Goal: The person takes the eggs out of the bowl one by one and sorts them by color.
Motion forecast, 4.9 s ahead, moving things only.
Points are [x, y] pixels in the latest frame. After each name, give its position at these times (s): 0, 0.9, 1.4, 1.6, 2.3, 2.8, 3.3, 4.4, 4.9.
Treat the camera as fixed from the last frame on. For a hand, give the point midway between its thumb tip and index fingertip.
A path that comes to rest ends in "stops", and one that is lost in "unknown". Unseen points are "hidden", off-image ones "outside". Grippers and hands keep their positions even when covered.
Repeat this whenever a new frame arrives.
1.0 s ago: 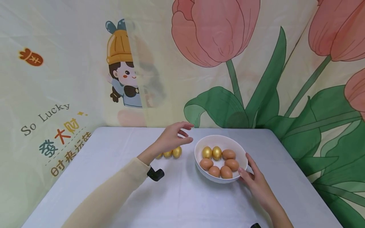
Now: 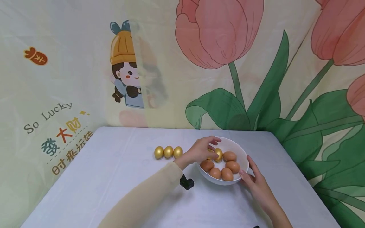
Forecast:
golden egg: [218, 155] [221, 158] [223, 159] [223, 159] [223, 159] [224, 155] [225, 152] [182, 137] [162, 139]
left hand: [219, 149] [223, 155] [224, 159] [224, 160] [224, 159] [225, 155] [225, 151] [181, 138] [161, 139]

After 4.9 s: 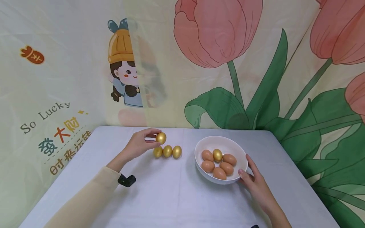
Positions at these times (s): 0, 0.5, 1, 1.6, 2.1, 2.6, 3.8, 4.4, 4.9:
golden egg: [161, 138] [149, 144] [148, 150] stops
left hand: [160, 139] [148, 144] [146, 151] [147, 152] [146, 152] [146, 151] [178, 137] [201, 142] [213, 147]

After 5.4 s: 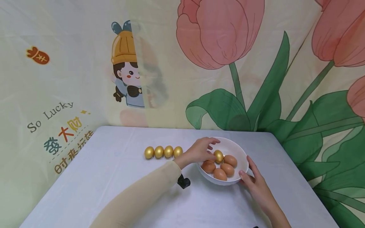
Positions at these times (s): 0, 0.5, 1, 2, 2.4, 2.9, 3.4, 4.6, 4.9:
golden egg: [218, 156] [218, 156] [219, 157] [223, 157] [223, 154] [222, 151] [212, 145] [172, 139] [160, 139]
left hand: [217, 151] [219, 153] [221, 155] [224, 157] [225, 154] [223, 151] [212, 146] [171, 140] [159, 140]

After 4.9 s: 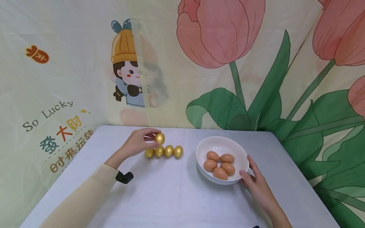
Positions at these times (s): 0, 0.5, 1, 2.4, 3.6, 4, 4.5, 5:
golden egg: [160, 139] [146, 142] [140, 146] [141, 151] stops
left hand: [159, 140] [145, 143] [138, 147] [138, 150] [147, 140] [162, 137] [185, 137] [205, 143]

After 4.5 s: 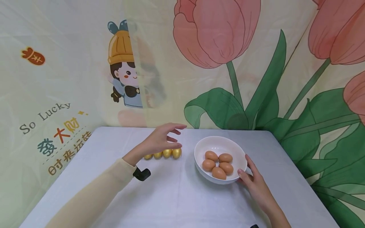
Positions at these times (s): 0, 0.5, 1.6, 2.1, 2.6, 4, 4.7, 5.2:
brown egg: [225, 158] [225, 158] [225, 158] [225, 158] [229, 159] [224, 153] [202, 146] [187, 146]
left hand: [183, 137] [203, 143] [223, 157] [226, 158] [231, 158] [226, 152] [204, 145] [188, 146]

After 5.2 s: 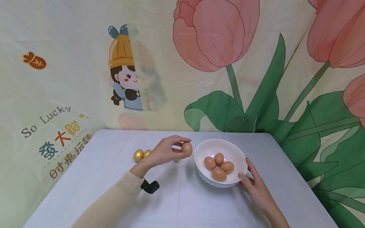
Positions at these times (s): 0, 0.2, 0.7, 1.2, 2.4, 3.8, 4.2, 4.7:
brown egg: [186, 149] [182, 151] [176, 156] [175, 164] [175, 169] stops
left hand: [188, 149] [184, 150] [176, 156] [175, 165] [175, 169] [174, 159] [192, 150] [214, 151]

